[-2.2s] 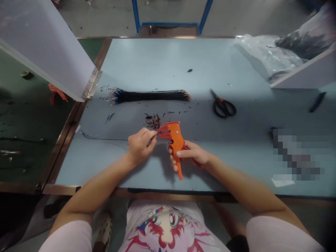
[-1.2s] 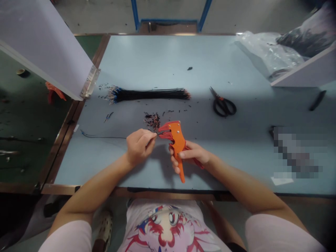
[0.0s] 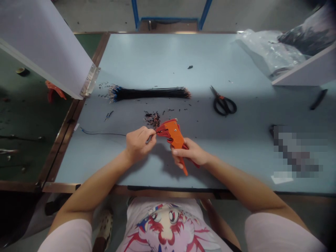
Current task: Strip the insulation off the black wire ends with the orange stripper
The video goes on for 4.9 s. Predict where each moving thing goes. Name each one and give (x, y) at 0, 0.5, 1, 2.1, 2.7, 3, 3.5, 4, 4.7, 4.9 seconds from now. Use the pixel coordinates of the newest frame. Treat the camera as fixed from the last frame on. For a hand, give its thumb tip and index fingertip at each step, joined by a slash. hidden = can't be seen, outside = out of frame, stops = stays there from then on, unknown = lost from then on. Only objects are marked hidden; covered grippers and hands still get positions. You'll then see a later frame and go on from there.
orange wire stripper: (177, 139) (194, 124) (183, 132) (177, 138) (177, 139) (175, 140) (177, 139) stops
single thin black wire: (120, 134) (114, 131) (114, 131) (121, 133) stops
left hand: (154, 134)/(155, 137) (144, 128)/(145, 130) (145, 128)/(147, 128) (152, 133)/(154, 133) (150, 132)/(150, 134) (152, 133)/(152, 134) stops
right hand: (172, 153)/(177, 156) (186, 132)/(191, 139) (180, 150)/(178, 139) (177, 147)/(172, 147) (176, 151)/(172, 149) (175, 154)/(172, 152) (177, 153)/(172, 149) (177, 152)/(174, 153) (176, 150)/(175, 152) (174, 149)/(178, 156)

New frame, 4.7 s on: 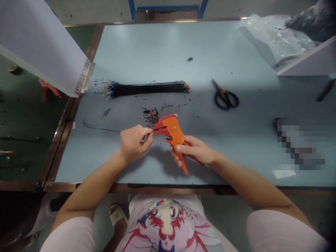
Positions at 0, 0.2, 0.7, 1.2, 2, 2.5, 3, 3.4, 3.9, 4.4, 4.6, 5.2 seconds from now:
orange wire stripper: (177, 137) (177, 136) (177, 134) (180, 128) (180, 128) (186, 114) (186, 119) (176, 132) (176, 136) (178, 139) stops
single thin black wire: (119, 132) (119, 132) (121, 130) (116, 130) (132, 137) (119, 131) (113, 134) (121, 133) (126, 132) (132, 136) stops
left hand: (151, 133)/(152, 133) (151, 132)/(151, 133) (150, 130)/(150, 132) (147, 127)/(148, 127) (166, 146)/(163, 148) (152, 134)/(152, 134) (148, 126)/(149, 126) (152, 131)/(152, 132) (157, 135)/(157, 138) (164, 139)/(164, 141) (165, 139)/(165, 140) (168, 141)/(168, 141)
right hand: (175, 148)/(174, 149) (174, 147)/(177, 153) (177, 136)/(177, 143) (179, 139)/(175, 138) (175, 144)/(174, 139) (177, 129)/(179, 121) (180, 132)/(179, 123) (175, 144)/(170, 140) (178, 146)/(170, 143) (179, 152)/(170, 149) (181, 152)/(172, 150) (182, 150)/(173, 153)

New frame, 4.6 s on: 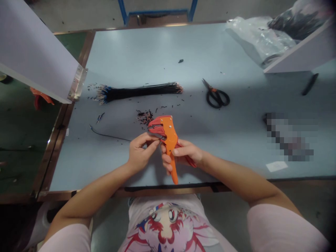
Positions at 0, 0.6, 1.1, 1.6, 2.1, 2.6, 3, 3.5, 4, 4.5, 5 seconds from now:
orange wire stripper: (171, 140) (171, 141) (170, 143) (170, 142) (170, 133) (177, 123) (175, 125) (170, 134) (170, 136) stops
single thin black wire: (125, 140) (127, 140) (126, 140) (126, 141) (122, 141) (114, 138) (113, 137) (111, 133) stops
left hand: (158, 141)/(159, 142) (161, 143)/(162, 143) (161, 144)/(162, 143) (161, 143)/(161, 143) (158, 136)/(157, 137) (146, 129)/(146, 128) (146, 129)/(146, 128) (143, 130)/(145, 130) (145, 132)/(146, 131) stops
right hand: (173, 153)/(165, 151) (174, 151)/(167, 154) (175, 152)/(165, 155) (172, 150)/(168, 155) (169, 137)/(168, 143) (175, 137)/(168, 130) (170, 137)/(167, 135) (167, 145)/(166, 145) (166, 149)/(165, 149) (166, 150)/(165, 151) (166, 149)/(167, 152)

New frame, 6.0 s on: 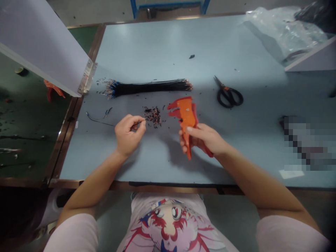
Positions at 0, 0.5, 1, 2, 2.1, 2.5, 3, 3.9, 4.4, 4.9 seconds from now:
orange wire stripper: (189, 121) (176, 134) (177, 135) (189, 120) (180, 127) (177, 132) (178, 136) (177, 134) (178, 133) (186, 122)
single thin black wire: (114, 126) (123, 125) (124, 127) (116, 123) (118, 123) (125, 123) (127, 125) (126, 125) (125, 129) (126, 126)
left hand: (143, 121)/(144, 122) (152, 128)/(153, 128) (153, 128)/(154, 130) (143, 121)/(145, 122) (147, 123)/(149, 123) (152, 127)/(153, 127) (152, 129)/(155, 131) (152, 129)/(154, 131) (152, 129)/(153, 131) (156, 131)/(157, 133)
right hand: (186, 127)/(182, 132) (175, 145)/(172, 147) (173, 146)/(173, 150) (185, 129)/(183, 132) (179, 137)/(177, 139) (176, 147)/(173, 146) (175, 149)/(173, 152) (173, 146)/(176, 151) (174, 141)/(178, 149) (177, 136)/(176, 132)

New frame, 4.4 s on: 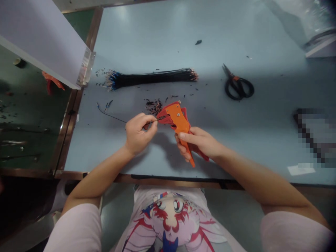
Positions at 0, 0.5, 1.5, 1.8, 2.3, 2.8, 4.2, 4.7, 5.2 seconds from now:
orange wire stripper: (182, 127) (191, 115) (204, 108) (193, 115) (217, 97) (202, 107) (183, 131) stops
single thin black wire: (126, 122) (127, 120) (124, 126) (138, 129) (120, 124) (120, 123) (137, 124) stops
left hand: (154, 123)/(156, 124) (158, 125)/(159, 127) (157, 130)/(161, 130) (169, 138)/(172, 137) (149, 125)/(152, 123) (154, 124)/(157, 122) (167, 131)/(168, 130) (169, 132)/(170, 133) (170, 133)/(171, 134)
right hand: (177, 135)/(181, 144) (181, 131)/(180, 126) (186, 127)/(190, 120) (181, 137)/(182, 132) (195, 118)/(199, 113) (188, 122)/(187, 116) (181, 145)/(175, 144) (181, 142)/(177, 144) (182, 141)/(178, 144)

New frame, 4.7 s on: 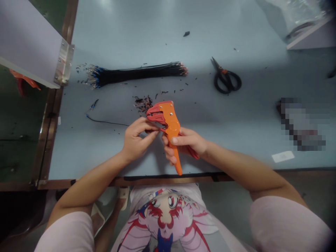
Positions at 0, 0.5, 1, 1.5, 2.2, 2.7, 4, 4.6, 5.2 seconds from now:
orange wire stripper: (172, 128) (172, 129) (171, 129) (172, 117) (179, 111) (172, 102) (174, 125) (172, 129) (173, 130)
single thin black wire: (123, 125) (124, 125) (123, 126) (115, 122) (69, 131) (73, 131) (111, 121) stops
left hand: (159, 131)/(159, 132) (160, 132)/(161, 132) (159, 131)/(161, 131) (149, 123)/(151, 124) (102, 101)/(104, 103) (104, 102)/(105, 104) (145, 122)/(147, 122) (147, 123)/(149, 124) (147, 123)/(148, 123)
right hand: (171, 141)/(167, 143) (171, 140)/(168, 143) (167, 138)/(171, 147) (171, 118)/(168, 126) (175, 121)/(173, 121) (168, 112)/(165, 111) (170, 140)/(167, 137) (169, 140)/(166, 143) (170, 140)/(167, 144)

